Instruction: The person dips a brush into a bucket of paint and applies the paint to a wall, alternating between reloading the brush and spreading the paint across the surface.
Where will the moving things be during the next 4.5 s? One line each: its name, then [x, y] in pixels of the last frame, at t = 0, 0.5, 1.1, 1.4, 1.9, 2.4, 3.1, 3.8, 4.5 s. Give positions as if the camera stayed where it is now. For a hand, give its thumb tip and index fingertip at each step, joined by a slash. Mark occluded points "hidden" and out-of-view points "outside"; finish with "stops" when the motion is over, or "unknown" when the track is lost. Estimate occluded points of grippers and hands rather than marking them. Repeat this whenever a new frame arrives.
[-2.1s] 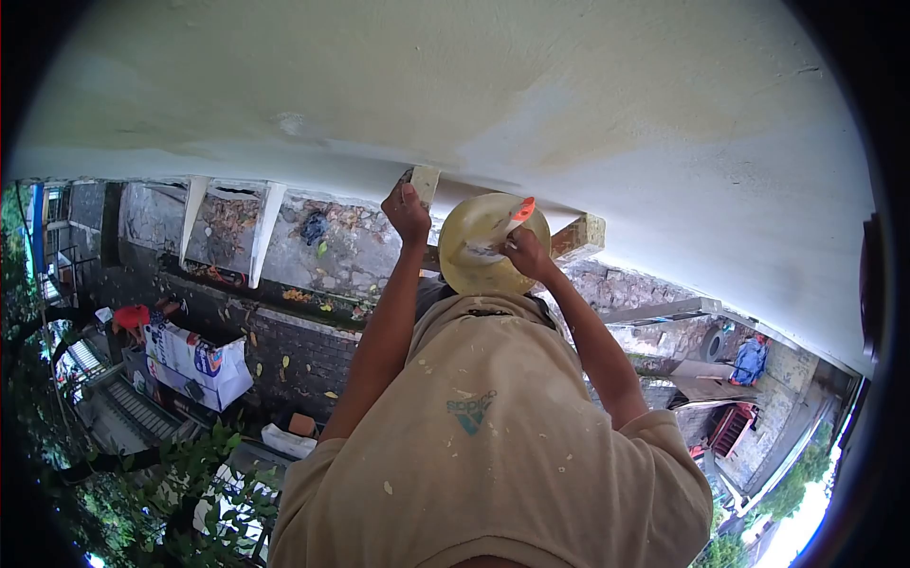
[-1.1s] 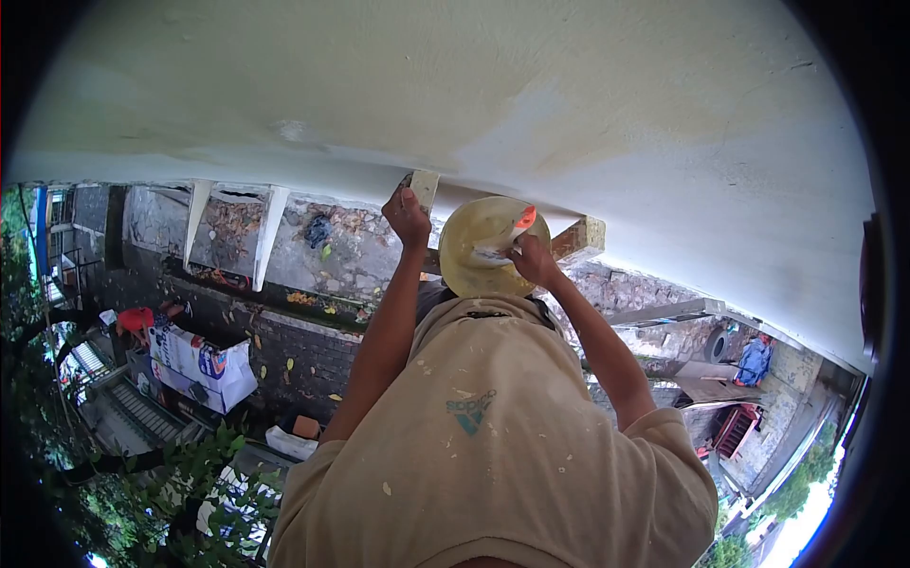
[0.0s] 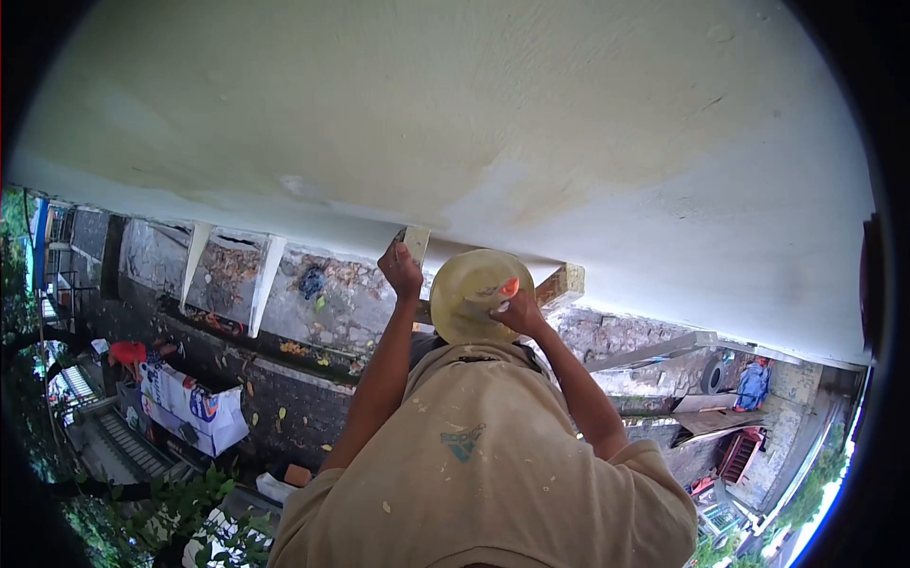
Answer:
paintbrush with orange-tipped handle: [493, 295] [540, 308] [518, 316] [517, 321] [500, 325] [527, 309] [538, 330] [498, 322] [467, 274]
right hand: [491, 314]/[497, 297] [540, 316]/[540, 299] [512, 327]/[516, 316] [511, 335]/[519, 317] [510, 339]/[502, 325] [533, 334]/[536, 330] [536, 329]/[542, 324] [507, 318]/[511, 317] [477, 272]/[475, 275]

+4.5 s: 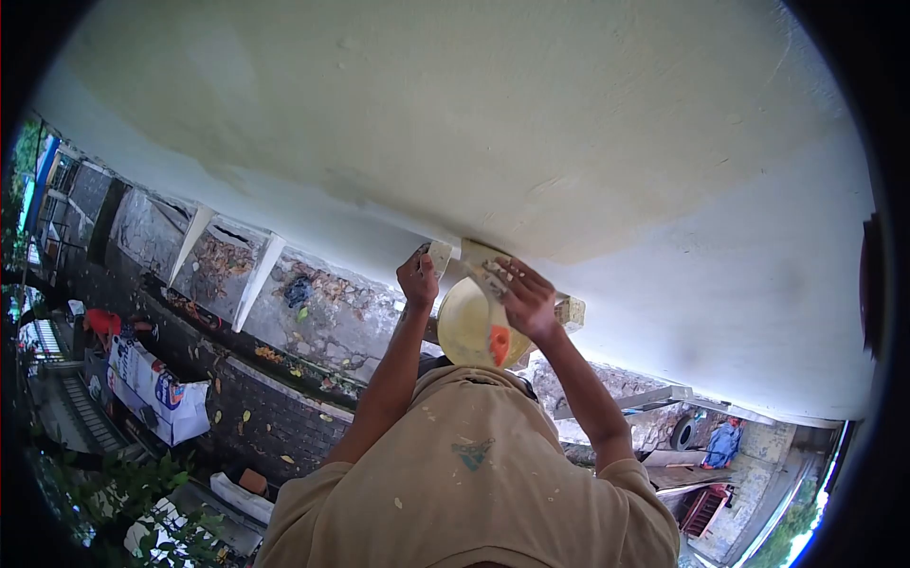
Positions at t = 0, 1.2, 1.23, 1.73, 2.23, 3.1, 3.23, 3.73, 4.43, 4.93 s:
paintbrush with orange-tipped handle: [493, 287] [545, 284] [563, 286] [491, 287] [536, 301] [527, 321] [514, 302] [654, 261] [800, 234] [515, 264]
right hand: [503, 287]/[501, 289] [557, 280]/[553, 267] [574, 278]/[570, 262] [514, 283]/[513, 283] [529, 326]/[527, 314] [527, 325]/[534, 313] [520, 304]/[519, 293] [628, 287]/[646, 283] [744, 270]/[759, 264] [529, 277]/[527, 270]

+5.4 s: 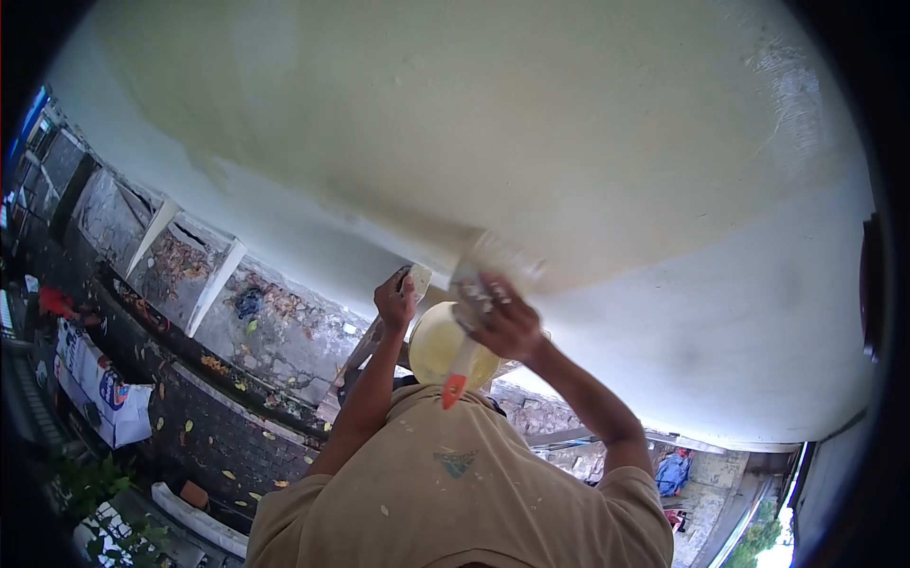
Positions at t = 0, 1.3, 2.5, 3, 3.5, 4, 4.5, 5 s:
paintbrush with orange-tipped handle: [483, 305] [461, 239] [454, 312] [583, 263] [472, 318] [544, 320] [541, 325] [512, 350]
right hand: [466, 318]/[467, 309] [458, 255]/[447, 239] [465, 317]/[454, 309] [563, 288]/[573, 286] [471, 328]/[460, 316] [527, 337]/[533, 338] [540, 336]/[537, 328] [512, 357]/[510, 352]

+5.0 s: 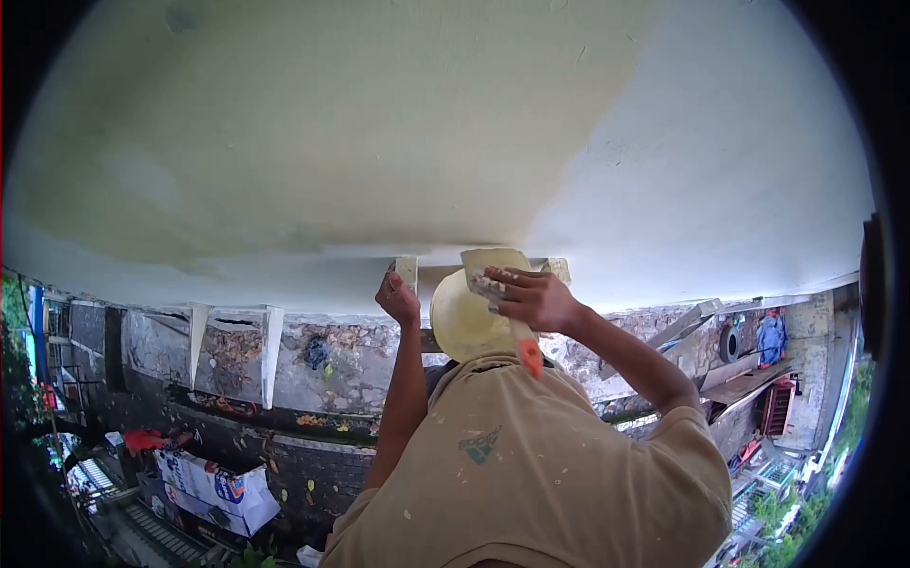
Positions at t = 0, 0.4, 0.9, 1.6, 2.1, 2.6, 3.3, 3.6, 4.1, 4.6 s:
paintbrush with orange-tipped handle: [508, 300] [591, 244] [546, 294] [570, 306] [550, 317] [538, 274] [554, 290] [524, 272] [517, 303] [534, 292]
right hand: [512, 307]/[506, 303] [573, 255]/[570, 245] [557, 284]/[548, 276] [593, 305]/[584, 304] [560, 324]/[554, 322] [542, 298]/[549, 296] [558, 326]/[562, 317] [527, 294]/[525, 283] [531, 307]/[527, 319] [555, 308]/[545, 329]

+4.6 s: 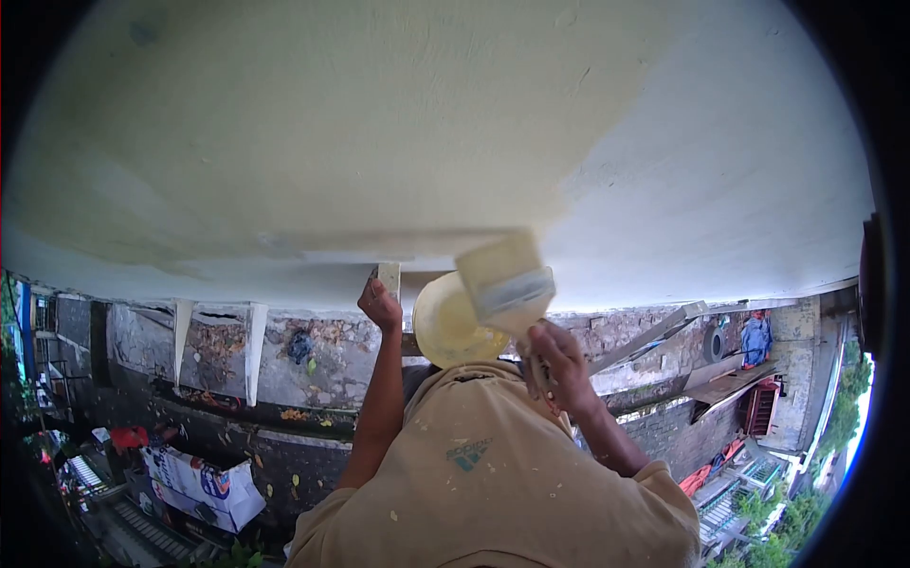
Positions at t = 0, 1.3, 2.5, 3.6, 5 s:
paintbrush with orange-tipped handle: [518, 310] [579, 266] [722, 204] [567, 239] [575, 308]
right hand: [539, 327]/[527, 347] [613, 280]/[591, 306] [706, 274]/[679, 286] [560, 285]/[551, 311] [558, 305]/[556, 297]

